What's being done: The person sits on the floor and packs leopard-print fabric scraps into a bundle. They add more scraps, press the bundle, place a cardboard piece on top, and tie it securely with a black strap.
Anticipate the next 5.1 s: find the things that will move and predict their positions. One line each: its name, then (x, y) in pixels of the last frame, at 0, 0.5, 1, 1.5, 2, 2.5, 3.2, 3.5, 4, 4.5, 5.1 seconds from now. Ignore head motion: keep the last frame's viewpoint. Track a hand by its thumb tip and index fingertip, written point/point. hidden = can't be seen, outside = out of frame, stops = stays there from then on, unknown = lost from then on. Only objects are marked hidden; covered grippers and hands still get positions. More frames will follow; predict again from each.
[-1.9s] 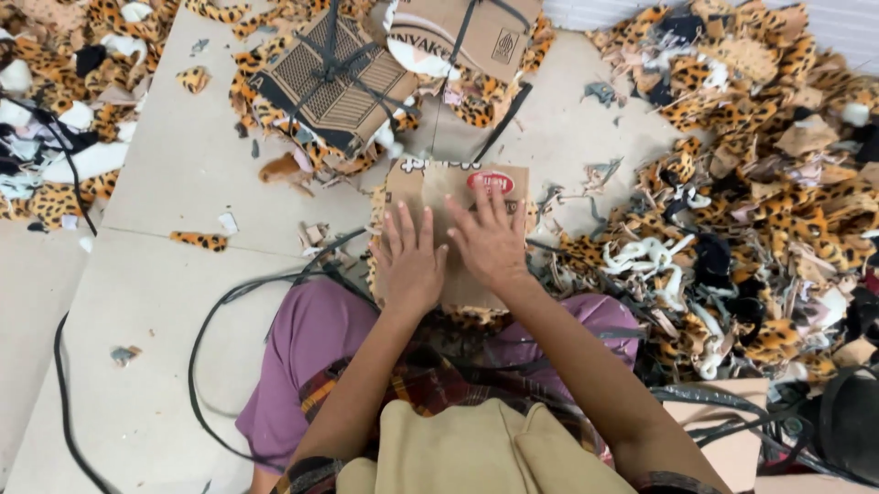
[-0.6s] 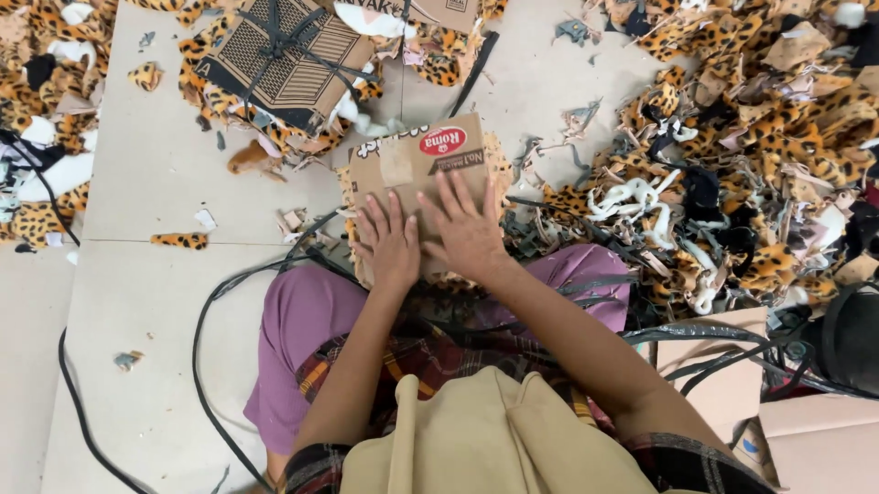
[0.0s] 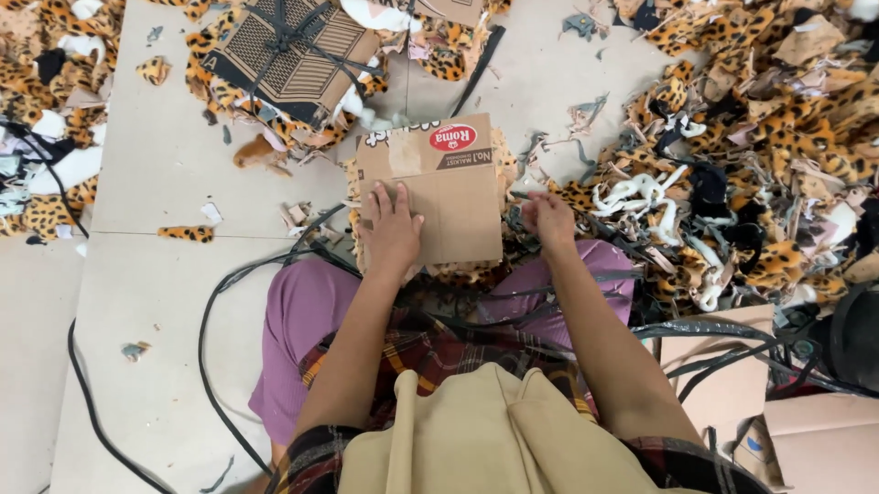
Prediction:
black strap: (478, 71) (478, 71) (478, 71) (435, 91) (434, 160) (435, 165) (439, 169) (436, 169) (440, 165) (436, 166) (429, 173)
leopard-print fabric scrap: hidden hidden hidden hidden hidden hidden (468, 291) (494, 284) (549, 267) (568, 216) (568, 216)
left hand: (418, 215)/(400, 187) (413, 228)/(403, 183) (416, 235)/(413, 185) (412, 226)/(422, 184) (430, 211)/(415, 172) (427, 209)/(443, 173) (435, 214)/(439, 171) (436, 212)/(435, 169) (436, 207)/(439, 168) (430, 206)/(436, 171) (423, 207)/(440, 177)
right hand: (539, 199)/(530, 192) (504, 196)/(504, 189) (457, 125)/(460, 141) (428, 107)/(435, 110) (441, 181)/(427, 171) (441, 215)/(418, 198) (463, 341)/(461, 338) (444, 320)/(436, 291) (604, 258)/(602, 249) (433, 318)/(419, 299) (439, 333)/(424, 321)

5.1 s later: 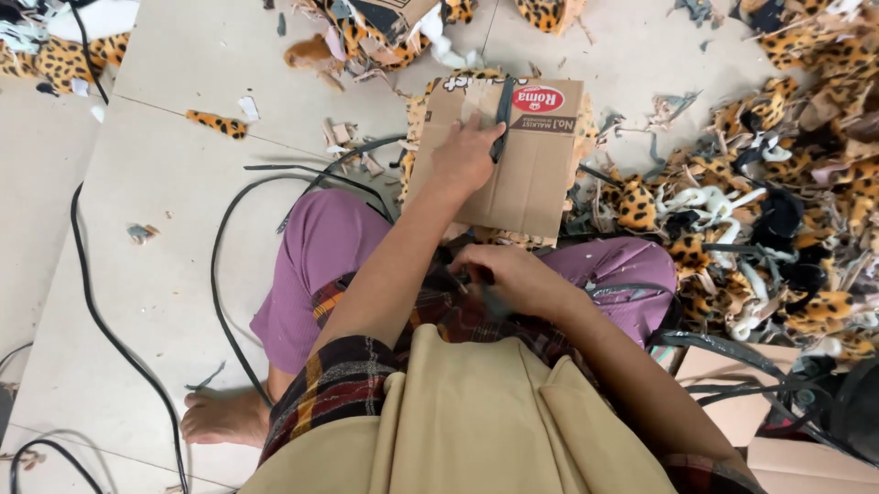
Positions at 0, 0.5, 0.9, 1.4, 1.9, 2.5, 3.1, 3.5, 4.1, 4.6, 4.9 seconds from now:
leopard fabric bundle with Roma cardboard top: (497, 158) (506, 161) (498, 158) (498, 161) (488, 163) (482, 163) (479, 150) (479, 147) (457, 141) (437, 164) (432, 173)
black strap: (503, 118) (503, 148) (501, 142) (485, 143) (495, 139) (503, 131) (511, 115) (507, 122) (471, 140) (454, 157) (455, 162)
left hand: (478, 155)/(503, 128) (497, 149)/(500, 149) (496, 163)/(496, 150) (477, 148)/(478, 149) (493, 154)/(484, 142) (490, 145)/(496, 147) (491, 141)/(498, 148) (484, 150)/(488, 160) (406, 152)/(414, 157) (417, 151)/(419, 145) (456, 166)/(457, 159)
right hand: (472, 287)/(459, 271) (501, 132)/(493, 118) (496, 120)/(495, 106) (500, 150)/(496, 145) (487, 155)/(490, 145) (512, 113)/(519, 118) (518, 91)/(531, 91) (521, 85)/(531, 86) (516, 63)/(514, 82) (469, 157)/(471, 156) (461, 177)/(461, 175)

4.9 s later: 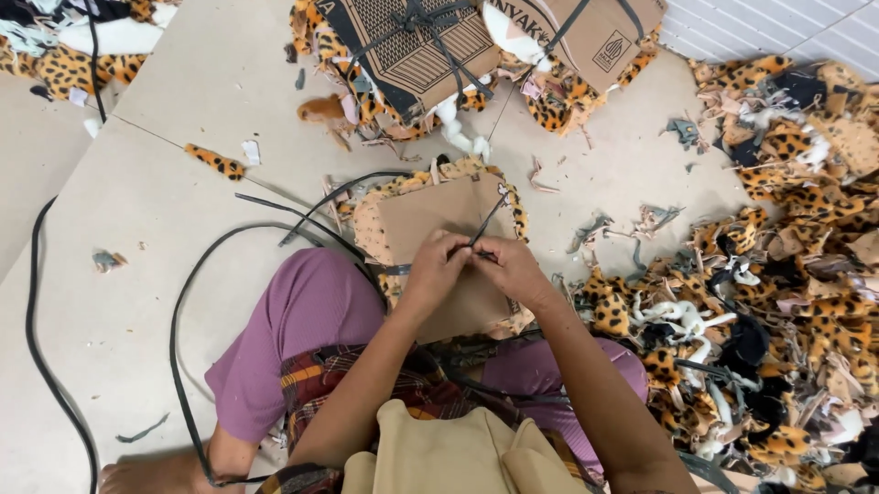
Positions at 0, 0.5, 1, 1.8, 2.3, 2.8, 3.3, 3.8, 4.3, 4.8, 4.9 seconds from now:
leopard fabric bundle with Roma cardboard top: (446, 254) (457, 264) (460, 268) (472, 262) (488, 262) (477, 272) stops
black strap: (470, 247) (476, 262) (477, 268) (489, 264) (501, 274) (495, 274) (486, 270) (491, 280) (505, 281) (495, 265) (494, 263)
left hand: (470, 251)/(471, 243) (475, 266)/(475, 258) (477, 274)/(475, 278) (468, 258)/(482, 267) (498, 232)/(501, 232) (477, 266)/(475, 264) (491, 290)/(475, 278) (501, 288)/(494, 278) (502, 278)/(490, 279) (491, 272)/(483, 274) (497, 275)/(484, 269)
right hand: (473, 261)/(474, 259) (476, 281)/(477, 278) (476, 288)/(476, 283) (573, 193)/(562, 226) (461, 328)/(472, 325) (499, 232)/(494, 261) (526, 225)/(514, 245) (518, 262)/(525, 259) (559, 292)/(550, 282) (505, 269)/(504, 261) (504, 264)/(504, 256)

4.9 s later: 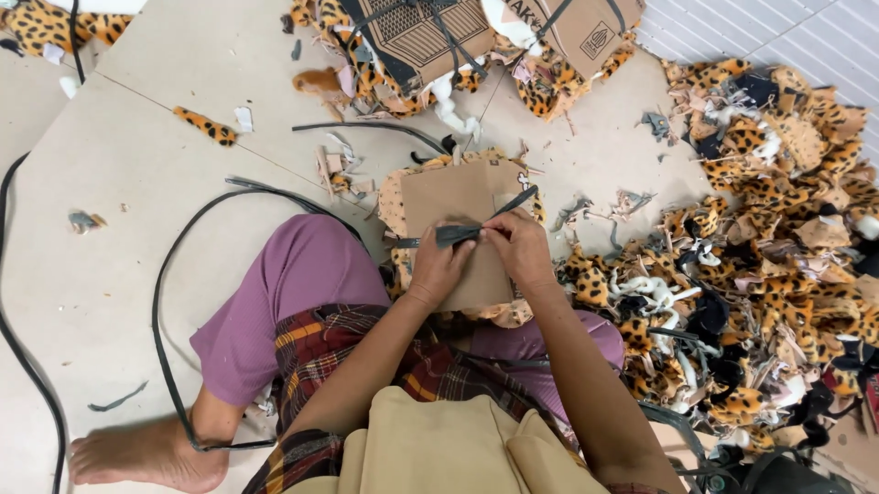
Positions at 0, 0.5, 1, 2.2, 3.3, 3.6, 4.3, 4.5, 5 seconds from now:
leopard fabric bundle with Roma cardboard top: (461, 236) (467, 235) (470, 239) (489, 235) (482, 228) (479, 229) (475, 230) stops
black strap: (475, 232) (478, 233) (481, 241) (512, 233) (495, 222) (496, 226) (496, 222) (501, 226) (498, 231)
left hand: (478, 242)/(465, 238) (469, 232)/(474, 232) (474, 228)/(468, 221) (507, 254)/(516, 254) (493, 231)/(494, 209) (496, 235)/(499, 222) (487, 226)/(495, 231) stops
right hand: (484, 234)/(484, 226) (506, 226)/(507, 222) (494, 261)/(492, 229) (536, 219)/(544, 219) (501, 234)/(503, 229) (498, 235)/(498, 231) (500, 232)/(510, 229) (512, 224)/(520, 229) (494, 254)/(496, 246)

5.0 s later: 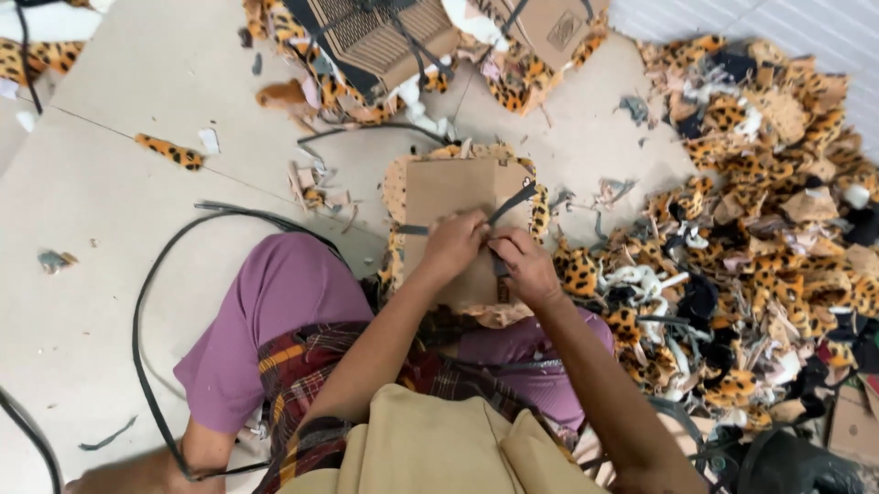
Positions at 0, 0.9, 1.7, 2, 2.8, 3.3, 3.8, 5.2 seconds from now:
leopard fabric bundle with Roma cardboard top: (464, 231) (470, 227) (466, 230) (467, 227) (444, 232) (446, 239) (483, 198) (517, 158)
black strap: (489, 231) (480, 224) (482, 227) (493, 231) (530, 157) stops
black strap: (376, 126) (376, 126) (376, 126) (376, 126) (376, 126) (348, 90) (480, 160) (553, 134)
left hand: (482, 227)/(486, 231) (477, 229)/(479, 237) (481, 231)/(477, 230) (484, 238)/(478, 236) (441, 243)/(428, 212) (451, 236)/(435, 208) (474, 223)/(457, 183) (457, 279)/(447, 267)
right hand: (487, 252)/(488, 243) (487, 235)/(491, 232) (482, 228)/(485, 223) (510, 227)/(512, 213) (467, 142)/(462, 139) (431, 134)/(434, 132) (480, 214)/(473, 186) (535, 226)/(587, 228)

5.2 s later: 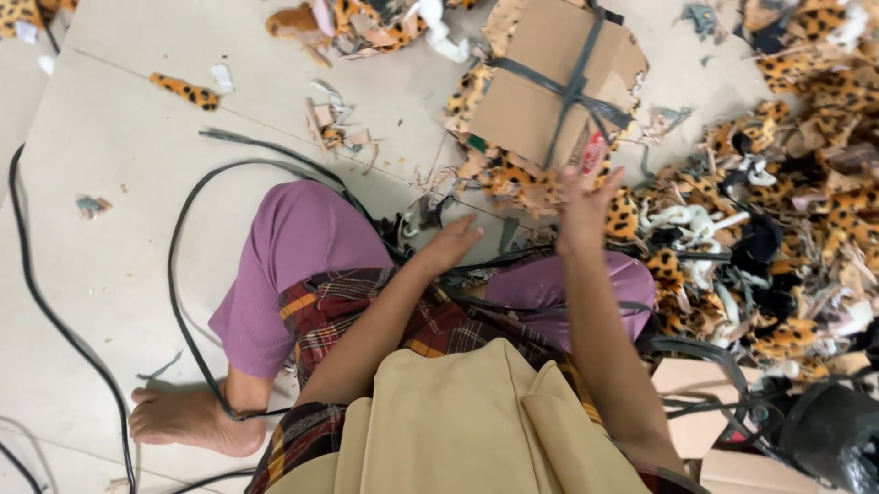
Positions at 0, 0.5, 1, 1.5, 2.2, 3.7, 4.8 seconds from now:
leopard fabric bundle with Roma cardboard top: (552, 93) (546, 94) (546, 94) (546, 94) (546, 94) (623, 135) (487, 180)
black strap: (571, 93) (571, 93) (571, 93) (571, 93) (571, 93) (709, 127) (494, 177)
black strap: (580, 71) (580, 71) (529, 221) (514, 232) (405, 280) (449, 224) (435, 198)
left hand: (483, 226)/(474, 215) (459, 201)/(454, 194) (489, 205)/(485, 203) (510, 221)/(516, 220) (432, 198)/(439, 199) (480, 191)/(481, 183) (388, 185)/(403, 156)
right hand: (567, 167)/(627, 168) (595, 198)/(598, 181) (524, 226)/(520, 230) (522, 282)/(503, 246) (443, 323)/(415, 318) (714, 143)/(710, 132) (489, 187)/(502, 170)

